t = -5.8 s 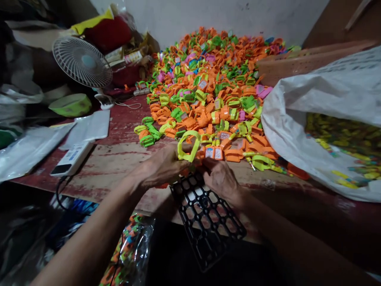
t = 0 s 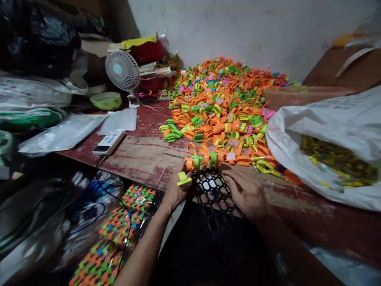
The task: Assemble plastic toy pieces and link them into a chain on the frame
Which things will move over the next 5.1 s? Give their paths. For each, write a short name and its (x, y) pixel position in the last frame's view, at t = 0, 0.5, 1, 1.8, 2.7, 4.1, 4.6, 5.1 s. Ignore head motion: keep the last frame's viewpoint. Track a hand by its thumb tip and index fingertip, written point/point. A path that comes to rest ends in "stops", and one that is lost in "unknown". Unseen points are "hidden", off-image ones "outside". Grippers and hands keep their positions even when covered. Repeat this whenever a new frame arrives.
black plastic grid frame: (214, 199) (224, 193) (224, 193) (219, 202) hidden (238, 192) (228, 191) (228, 201)
orange toy watch: (221, 157) (221, 156) (221, 156) (231, 158) hidden (236, 156) stops
yellow toy watch: (183, 180) (183, 209) (199, 195) (215, 180) (201, 176) (209, 172) (207, 168) (210, 171)
orange toy watch: hidden hidden hidden hidden hidden (237, 175) (217, 177) (217, 171)
left hand: (190, 173)/(192, 168) (186, 189)/(171, 166) (189, 186)/(183, 169) (197, 177)/(202, 177) unknown
right hand: (225, 179)/(215, 173) (184, 214)/(181, 216) unknown

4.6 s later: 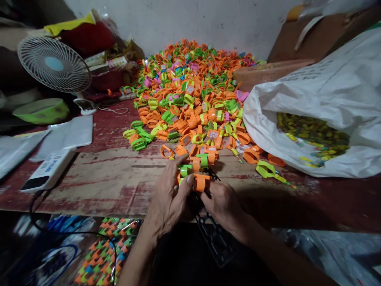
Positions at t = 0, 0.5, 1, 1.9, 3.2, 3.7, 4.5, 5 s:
black plastic grid frame: (210, 222) (214, 223) (222, 209) (221, 220) (214, 192) (215, 201) (213, 208) (211, 200)
orange toy watch: (212, 158) (214, 157) (214, 154) (214, 158) (204, 148) hidden hidden hidden
orange toy watch: (201, 183) (198, 178) (190, 176) hidden hidden hidden hidden hidden
yellow toy watch: (266, 169) (266, 169) (264, 169) (211, 175) (193, 164) stops
orange toy watch: hidden hidden hidden hidden hidden (221, 141) (206, 168) (204, 167)
left hand: (191, 174)/(189, 156) (198, 177)/(191, 157) (196, 177)/(189, 153) (199, 168)/(194, 154) (191, 171)/(188, 147) (200, 162)/(187, 137) (202, 162)/(190, 152) (204, 167)/(192, 153)
right hand: (202, 189)/(195, 190) (197, 188)/(189, 186) (286, 179)/(280, 178) (211, 184)/(207, 185) (224, 134)/(218, 137) (222, 152)/(219, 150) (205, 175)/(200, 174) (206, 172)/(197, 173)

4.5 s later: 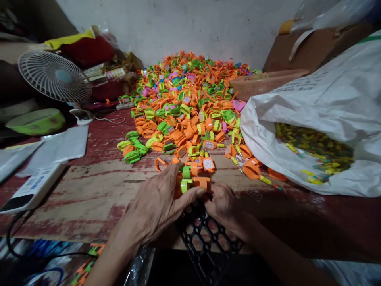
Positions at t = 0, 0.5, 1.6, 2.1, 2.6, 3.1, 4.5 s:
black plastic grid frame: (207, 238) (204, 230) (212, 213) (215, 217) (208, 230) (208, 225) (213, 225)
yellow toy watch: (186, 186) (184, 183) (192, 173) (193, 171) hidden hidden hidden
orange toy watch: (202, 184) (200, 184) (195, 181) (196, 177) hidden hidden (196, 176)
left hand: (196, 182)/(184, 168) (198, 187)/(186, 169) (192, 181)/(185, 161) (199, 178)/(189, 149) unknown
right hand: (201, 191)/(196, 190) (201, 189)/(192, 190) (194, 181)/(186, 182) (204, 183)/(198, 182) (193, 200)/(185, 194) (199, 201)/(187, 193) unknown

